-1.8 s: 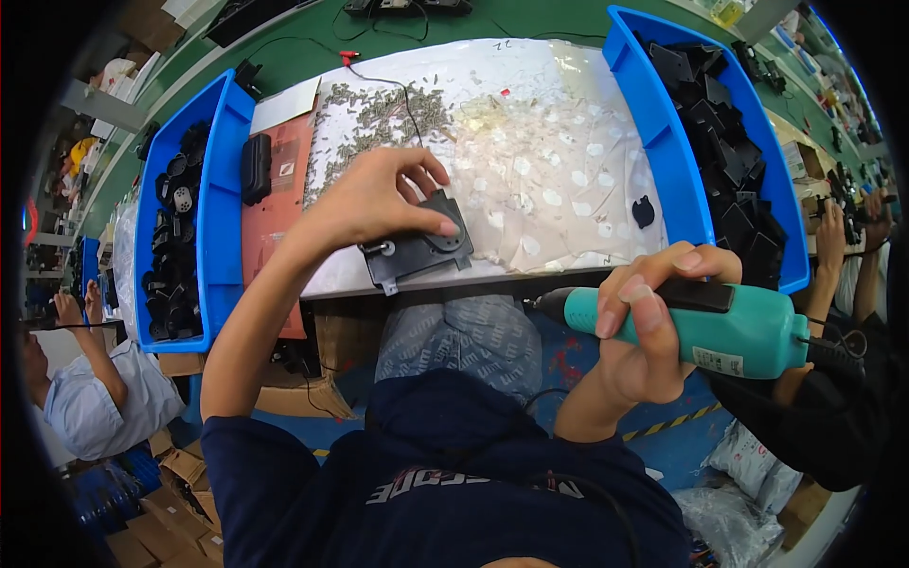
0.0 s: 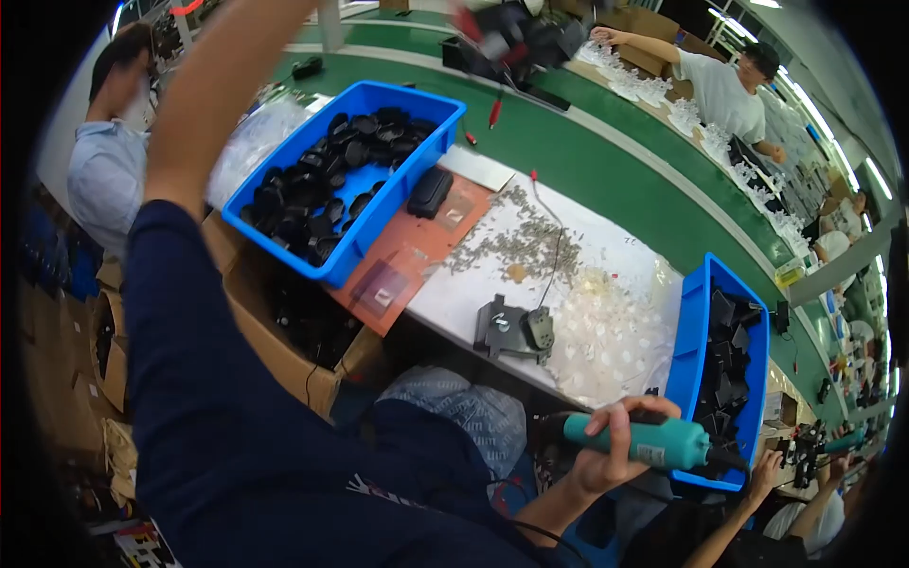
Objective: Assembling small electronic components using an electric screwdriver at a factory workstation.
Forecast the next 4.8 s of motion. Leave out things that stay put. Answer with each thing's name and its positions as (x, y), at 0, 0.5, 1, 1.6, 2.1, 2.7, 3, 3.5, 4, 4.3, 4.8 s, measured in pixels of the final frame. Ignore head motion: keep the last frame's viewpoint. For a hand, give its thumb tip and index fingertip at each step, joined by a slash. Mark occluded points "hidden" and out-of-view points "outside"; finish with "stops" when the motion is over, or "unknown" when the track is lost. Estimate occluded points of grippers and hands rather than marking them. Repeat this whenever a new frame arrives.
teal electric screwdriver: (632, 437) (583, 434) (582, 446) (640, 373) (643, 324) (638, 317) (631, 302) (637, 327) (643, 359) (669, 333) (655, 251)
black plastic housing with wire: (513, 329) (513, 329) (513, 329) (513, 329) (528, 331) (529, 331) (528, 330) (533, 333) (521, 329) stops
bunch of black housings with red-clip wires: (518, 35) (206, 282) (303, 319) hidden hidden hidden hidden hidden hidden hidden hidden
left hand: outside (174, 168)/(153, 181) (276, 288)/(270, 306) (454, 342)/(450, 307) (512, 354)/(547, 331) (516, 353)/(546, 332) (513, 355)/(544, 333) (523, 355)/(548, 324) (525, 253)/(521, 235) (531, 234)/(529, 227) (540, 236)/(534, 247)
right hand: (619, 409)/(654, 396) (573, 406)/(609, 384) (583, 421)/(619, 403) (701, 386)/(705, 334) (649, 306)/(666, 259) (633, 298)/(650, 270) (607, 293)/(625, 273) (622, 351)/(644, 321) (634, 371)/(667, 345) (656, 333)/(684, 309) (646, 222)/(667, 209)

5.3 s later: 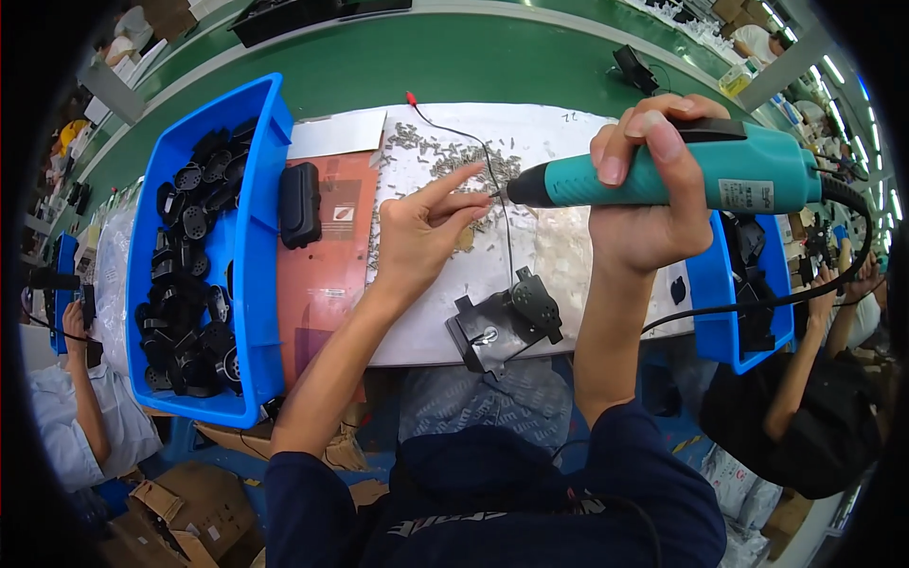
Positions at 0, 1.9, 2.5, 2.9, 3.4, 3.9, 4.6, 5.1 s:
teal electric screwdriver: (675, 173) (683, 209) (690, 209) (686, 208) (664, 202) (676, 214) (685, 231) (742, 295)
black plastic housing with wire: (504, 322) (530, 319) (532, 319) (533, 318) (535, 319) (538, 322) (548, 325) outside
left hand: (480, 210)/(477, 169) (483, 364)/(533, 316) (481, 365)/(532, 316) (479, 366)/(532, 316) (479, 367)/(529, 318) (480, 364)/(528, 317) (491, 356)/(538, 306) outside
right hand: (662, 137)/(678, 95) (659, 183)/(669, 153) (657, 202)/(667, 170) (643, 211)/(655, 182) (614, 197)/(631, 177) (627, 223)/(640, 190) (632, 253)/(642, 230) (768, 296)/(760, 279)

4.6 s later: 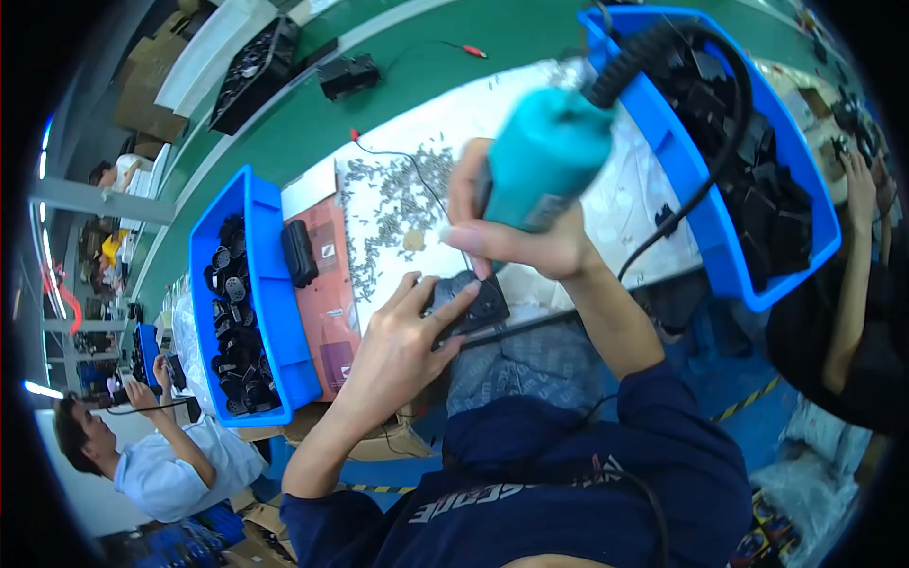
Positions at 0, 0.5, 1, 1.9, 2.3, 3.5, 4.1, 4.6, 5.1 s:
teal electric screwdriver: (533, 170) (691, 211) (656, 201) (665, 404) (645, 434) (653, 417) (611, 372) (586, 354) (543, 311)
black plastic housing with wire: (462, 305) (178, 73) hidden hidden hidden hidden (169, 270) stops
black plastic housing with wire: (348, 77) (348, 77) (315, 97) (455, 257) (483, 228) (465, 259) (455, 277) stops
left hand: (450, 339)/(473, 286) (195, 78)/(162, 79) (303, 118)/(310, 76) (391, 249)/(430, 272) (408, 248)/(439, 261) (458, 293)/(417, 213) (258, 327)/(250, 315) (275, 258)/(277, 257) (277, 265)/(273, 262)
right hand: (453, 229)/(466, 198) (728, 202)/(719, 180) (675, 212)/(684, 187) (691, 426)/(710, 387) (661, 457)/(685, 417) (656, 430)/(680, 392) (616, 360)/(627, 339) (561, 327)/(585, 301) (493, 269)/(515, 246)

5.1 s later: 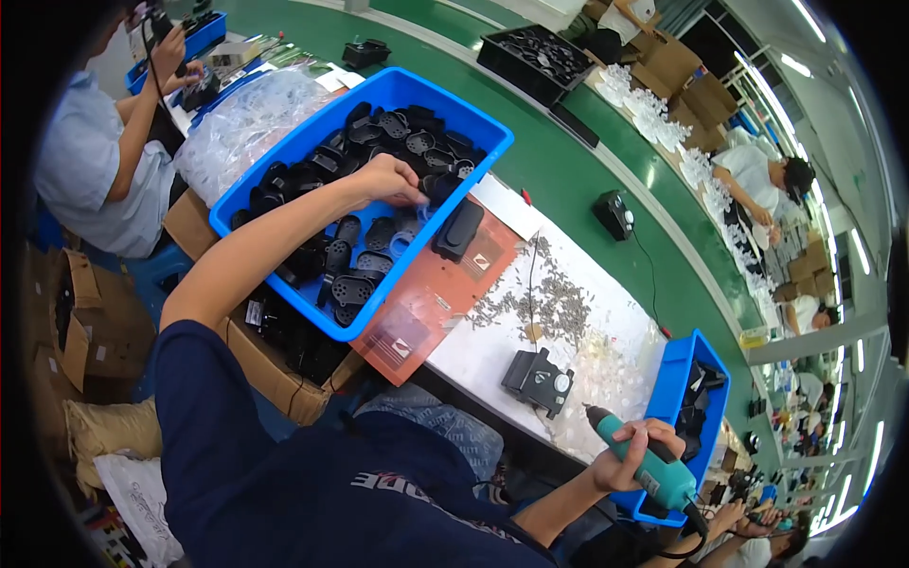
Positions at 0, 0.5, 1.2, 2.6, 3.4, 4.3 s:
teal electric screwdriver: (643, 457) (641, 481) (635, 510) (523, 413) (569, 464) (580, 447)
small grey plastic piece: hidden hidden (385, 165) (552, 380) (553, 389) (553, 389)
left hand: (421, 198)/(418, 189) (380, 184)/(395, 169) (377, 158)/(385, 149) (557, 364)/(585, 351) (566, 315)/(577, 294) (386, 158)/(398, 129)
right hand: (640, 430)/(654, 431) (634, 454)/(651, 450) (628, 487)/(643, 484) (521, 422)/(561, 387) (539, 449)/(575, 424) (561, 432)/(588, 412)

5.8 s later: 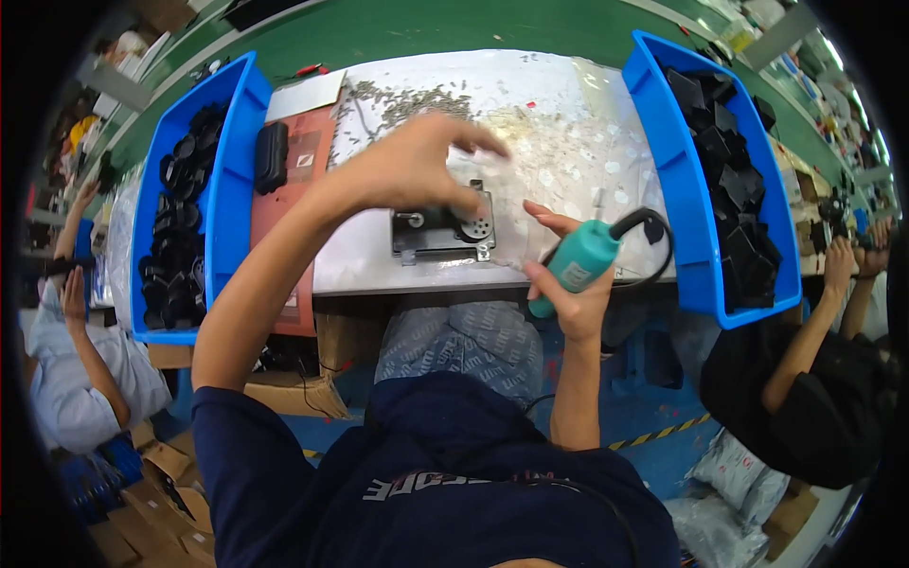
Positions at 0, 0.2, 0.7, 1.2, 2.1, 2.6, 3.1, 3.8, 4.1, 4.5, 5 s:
teal electric screwdriver: (575, 263) (609, 262) (606, 268) (614, 328) (547, 341) (562, 341) (640, 325) (722, 447) (703, 447) (694, 425) (639, 399)
left hand: (484, 191)/(489, 154) (375, 139)/(365, 123) (363, 165)/(357, 162) (361, 171)/(358, 161) (418, 383)/(418, 371) (420, 399)/(418, 396) (415, 387)/(415, 383) (433, 325)/(445, 312) (426, 318)/(433, 293) (427, 314)/(436, 289) (419, 313)/(426, 288)
right hand: (532, 267)/(546, 218) (568, 262)/(579, 210) (559, 263)/(580, 205) (594, 321)/(632, 204) (612, 337)/(590, 237) (612, 328)/(596, 233) (541, 310)/(590, 253) (672, 495)/(749, 441) (658, 484)/(731, 428) (659, 460)/(726, 402) (665, 434)/(707, 383)

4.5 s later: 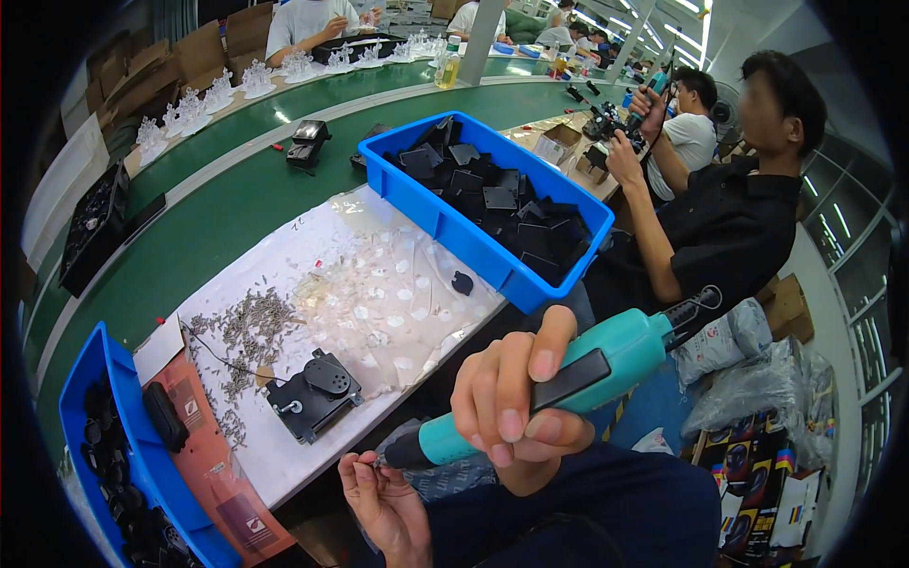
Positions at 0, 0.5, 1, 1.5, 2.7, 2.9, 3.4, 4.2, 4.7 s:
teal electric screwdriver: (540, 390) (497, 409) (397, 349) (345, 318) (323, 325) (322, 325) (323, 327) (332, 333) (335, 324)
left hand: (353, 472)/(345, 451) (346, 474)/(337, 455) (329, 432)/(300, 393) (334, 410)/(321, 377) (331, 413)/(323, 380) (326, 410)/(323, 378) (326, 410)/(322, 377) (338, 416)/(325, 379) (333, 415)/(320, 377)
right hand: (543, 428)/(546, 358) (533, 411)/(529, 360) (393, 301)/(366, 247) (305, 293)/(296, 236) (285, 312)/(274, 247) (287, 315)/(274, 248) (289, 311)/(277, 245) (294, 318)/(291, 275) (289, 348)/(287, 318)

